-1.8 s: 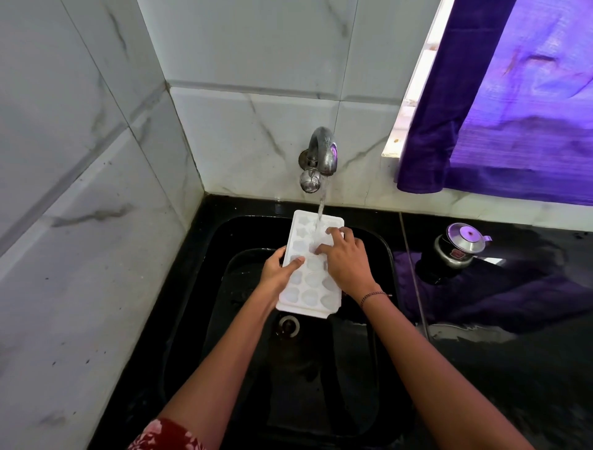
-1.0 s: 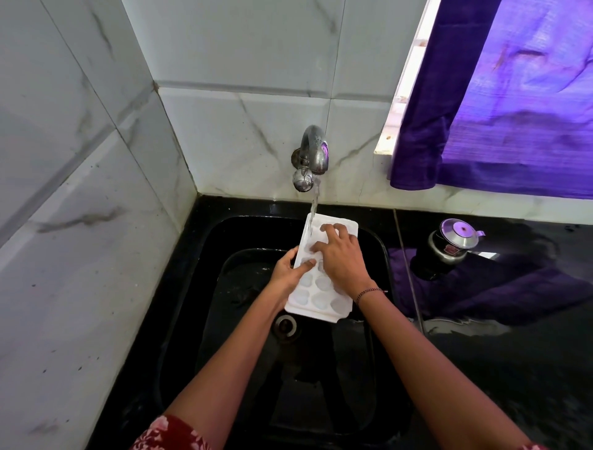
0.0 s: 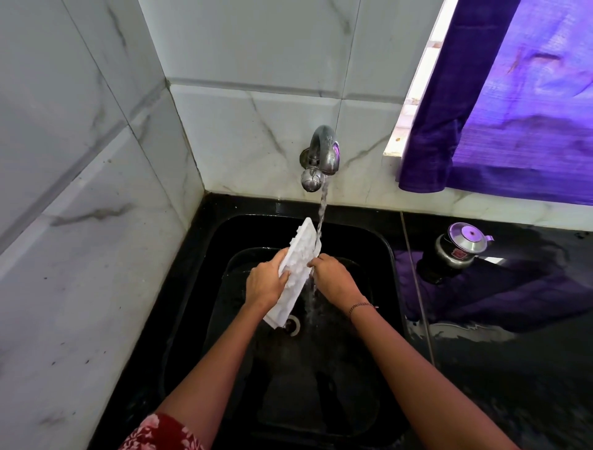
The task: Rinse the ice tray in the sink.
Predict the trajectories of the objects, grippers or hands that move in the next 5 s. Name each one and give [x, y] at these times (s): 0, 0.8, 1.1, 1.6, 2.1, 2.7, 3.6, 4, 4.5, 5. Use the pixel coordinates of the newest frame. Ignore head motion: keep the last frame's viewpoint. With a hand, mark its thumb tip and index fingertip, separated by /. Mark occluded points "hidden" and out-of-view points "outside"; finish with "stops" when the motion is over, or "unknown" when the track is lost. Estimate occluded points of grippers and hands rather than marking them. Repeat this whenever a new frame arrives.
white ice cube tray: [294, 273] [295, 287] [295, 285] [303, 280] [309, 282] [311, 290] [327, 265] [322, 268] [310, 270] [304, 278]
left hand: [288, 265]/[288, 245] [284, 277]/[280, 265] [283, 275]/[279, 265] [289, 270]/[285, 261] [296, 273]/[292, 265] [297, 281]/[292, 273] [315, 254]/[313, 247] [309, 257]/[307, 250] [295, 265]/[286, 256] [298, 256]/[288, 252]
right hand: [315, 270]/[309, 263] [325, 268]/[314, 257] [327, 265]/[315, 253] [330, 258]/[321, 243] [314, 255]/[313, 248] [316, 266]/[314, 254] [318, 235]/[321, 228] [314, 239]/[313, 233] [328, 251]/[326, 252] [322, 263]/[319, 264]

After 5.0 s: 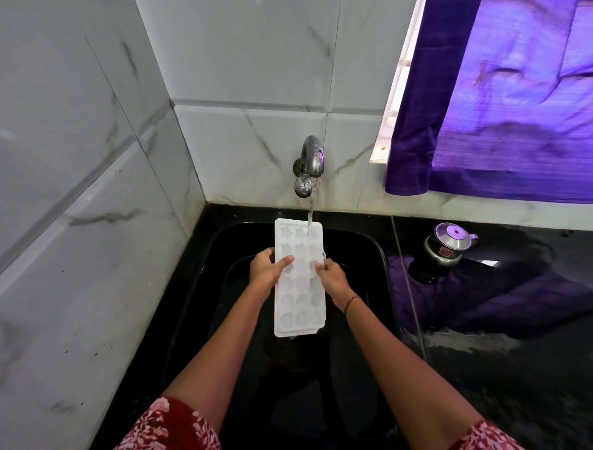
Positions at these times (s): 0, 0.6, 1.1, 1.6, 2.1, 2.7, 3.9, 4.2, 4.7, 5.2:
white ice cube tray: [299, 277] [285, 275] [295, 301] [297, 305] [296, 303] [306, 299] [315, 302] [315, 297] [314, 284] [303, 267]
left hand: [292, 256]/[283, 253] [286, 253]/[276, 248] [288, 275]/[284, 271] [287, 278]/[283, 274] [288, 276]/[284, 272] [298, 272]/[295, 269] [308, 264]/[310, 264] [304, 260]/[308, 261] [301, 247]/[305, 245] [280, 242]/[282, 242]
right hand: [316, 263]/[313, 265] [308, 259]/[308, 247] [324, 266]/[312, 254] [324, 267]/[309, 258] [324, 260]/[311, 251] [316, 260]/[305, 251] [315, 252]/[309, 249] [313, 250]/[306, 243] [296, 261]/[298, 234] [296, 284]/[292, 256]

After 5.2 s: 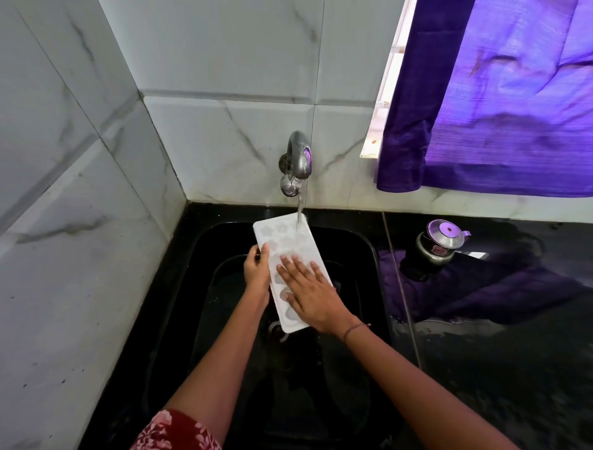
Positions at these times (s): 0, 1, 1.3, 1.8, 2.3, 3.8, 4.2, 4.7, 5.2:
white ice cube tray: [292, 272] [280, 287] [296, 282] [277, 274] [282, 276] [278, 288] [293, 280] [317, 264] [302, 241]
left hand: [266, 246]/[269, 245] [227, 275]/[235, 282] [240, 271]/[246, 276] [221, 263]/[230, 269] [227, 264]/[236, 270] [225, 285]/[238, 291] [244, 282]/[255, 283] [272, 276]/[278, 271] [258, 267]/[268, 266]
right hand: [285, 292]/[280, 261] [307, 250]/[315, 254] [274, 268]/[290, 244] [275, 307]/[275, 269] [260, 276]/[271, 250] [308, 256]/[309, 263] [324, 240]/[332, 233] [344, 222]/[355, 206] [266, 285]/[267, 261]

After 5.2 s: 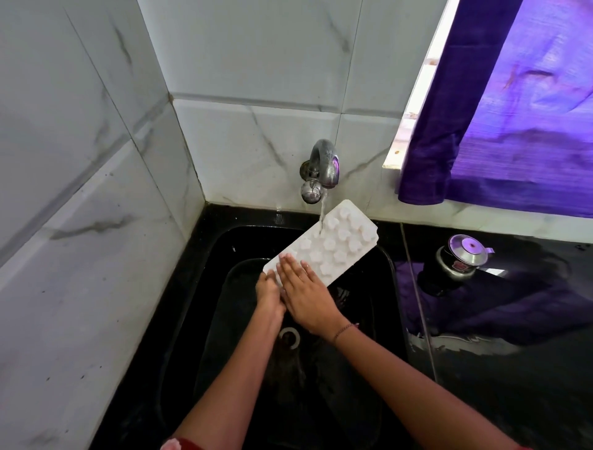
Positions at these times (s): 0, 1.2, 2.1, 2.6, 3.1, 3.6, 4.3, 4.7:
white ice cube tray: [321, 249] [318, 268] [318, 270] [302, 275] [302, 255] [296, 270] [302, 270] [293, 280]
left hand: [274, 273]/[284, 272] [272, 281]/[281, 281] [270, 277]/[279, 278] [254, 284]/[263, 285] [260, 280]/[265, 278] [252, 288]/[262, 285] [249, 281]/[258, 280] [229, 278]/[259, 282]
right hand: [283, 291]/[284, 267] [315, 267]/[320, 262] [320, 264]/[326, 257] [331, 254]/[333, 247] [278, 300]/[280, 272] [333, 258]/[332, 242] [277, 269]/[277, 243] [337, 229]/[333, 243]

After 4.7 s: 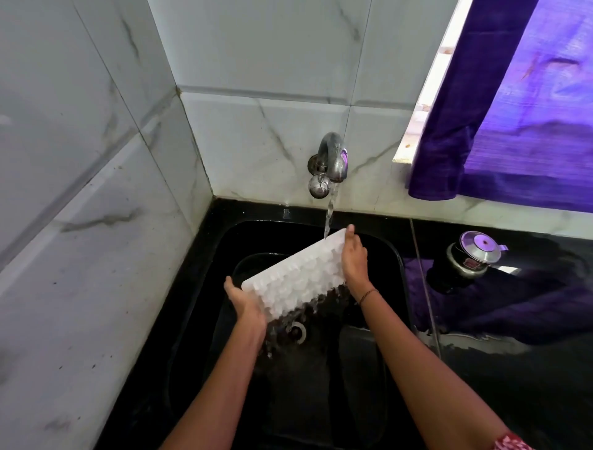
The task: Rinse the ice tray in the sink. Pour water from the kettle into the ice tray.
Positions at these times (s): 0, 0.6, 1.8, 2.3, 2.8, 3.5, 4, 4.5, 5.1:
white ice cube tray: [300, 276] [289, 270] [260, 270] [258, 273] [278, 294] [295, 301] [372, 320] [478, 343] [491, 344]
left hand: [236, 273]/[266, 276] [251, 286]/[259, 270] [211, 272]/[219, 273] [211, 263]/[220, 261] [228, 299]/[226, 295] [246, 303]/[233, 292] [303, 308]/[303, 300] [405, 333]/[403, 325] [416, 318]/[393, 304]
right hand: [345, 225]/[340, 238] [321, 259]/[328, 240] [310, 178]/[315, 183] [314, 259]/[309, 257] [340, 292]/[341, 282] [363, 309]/[364, 302] [436, 325]/[437, 317] [538, 344]/[536, 337] [566, 336]/[560, 329]

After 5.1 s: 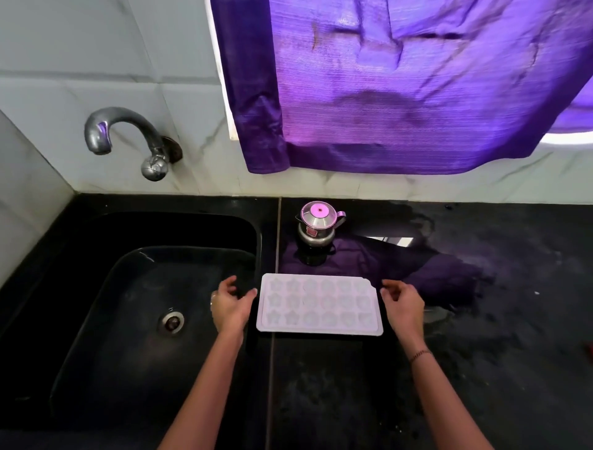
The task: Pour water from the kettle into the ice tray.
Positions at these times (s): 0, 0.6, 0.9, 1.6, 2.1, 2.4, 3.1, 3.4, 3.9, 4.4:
small steel kettle: [317, 224] [319, 223] [319, 223] [312, 257] [311, 268] [310, 271] [309, 267] stops
left hand: [254, 289]/[237, 279] [302, 209]/[309, 214] [301, 207]/[312, 212] [288, 237]/[293, 235] [261, 289]/[252, 275] [260, 290]/[255, 275] stops
right hand: [384, 288]/[383, 283] [334, 209]/[332, 216] [329, 209]/[334, 216] [327, 234]/[341, 251] [321, 242]/[337, 262] [318, 243]/[334, 262] [313, 239]/[327, 258] [313, 239]/[327, 258] [318, 237]/[330, 258] [312, 239]/[328, 259]

